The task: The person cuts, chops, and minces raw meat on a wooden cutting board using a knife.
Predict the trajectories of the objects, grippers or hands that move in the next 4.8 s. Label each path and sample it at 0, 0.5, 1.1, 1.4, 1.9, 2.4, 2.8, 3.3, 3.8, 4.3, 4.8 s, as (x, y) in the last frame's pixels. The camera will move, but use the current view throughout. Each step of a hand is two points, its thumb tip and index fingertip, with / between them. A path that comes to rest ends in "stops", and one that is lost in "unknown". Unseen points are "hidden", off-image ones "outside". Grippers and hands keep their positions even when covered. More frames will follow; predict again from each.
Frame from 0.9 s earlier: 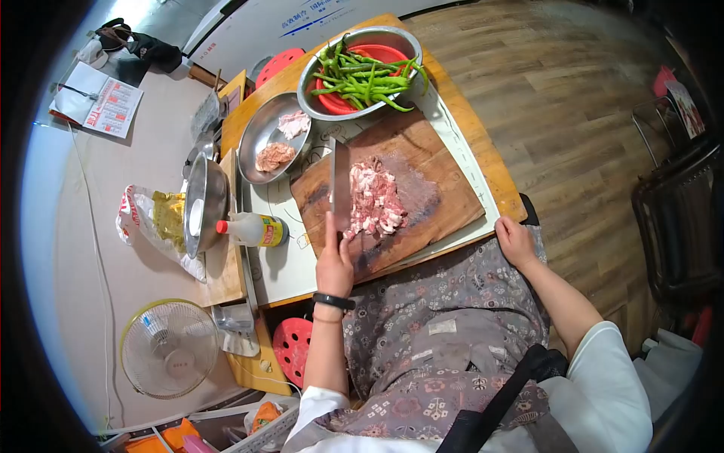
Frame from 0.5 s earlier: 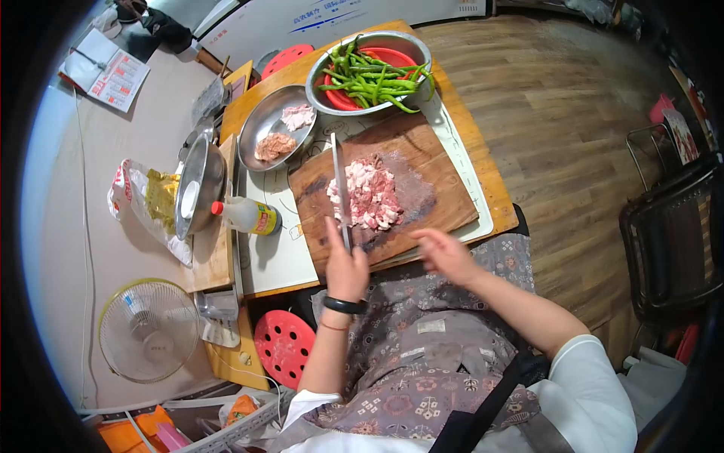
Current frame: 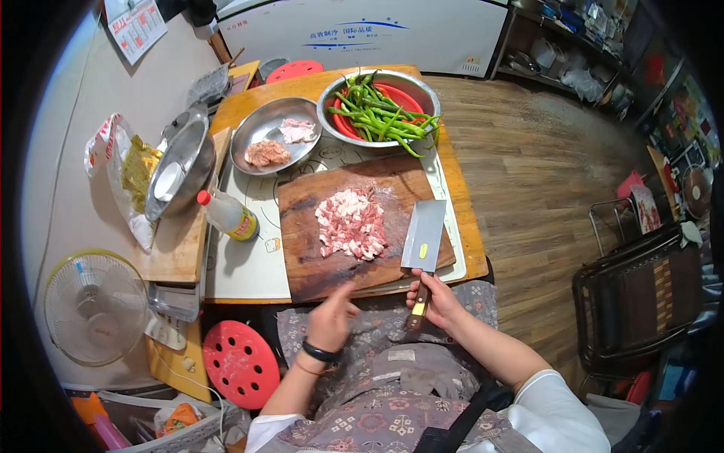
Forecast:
steel cleaver with wooden handle: (423, 247) (384, 230) (345, 220) (344, 210) (350, 193) (365, 186) (375, 188) (354, 202) (340, 198) (352, 178) (358, 205)
left hand: (344, 308)/(348, 283) (297, 337)/(298, 329) (301, 262)/(291, 247) stops
right hand: (422, 274)/(416, 273) (374, 256)/(378, 254) (368, 250)/(370, 233) (368, 238)/(375, 226) (366, 234)/(371, 222) (385, 218)/(390, 211) (393, 206)/(397, 204) (385, 240)/(383, 218) (361, 241)/(364, 226) (371, 222)/(376, 210) (384, 234)/(389, 224)

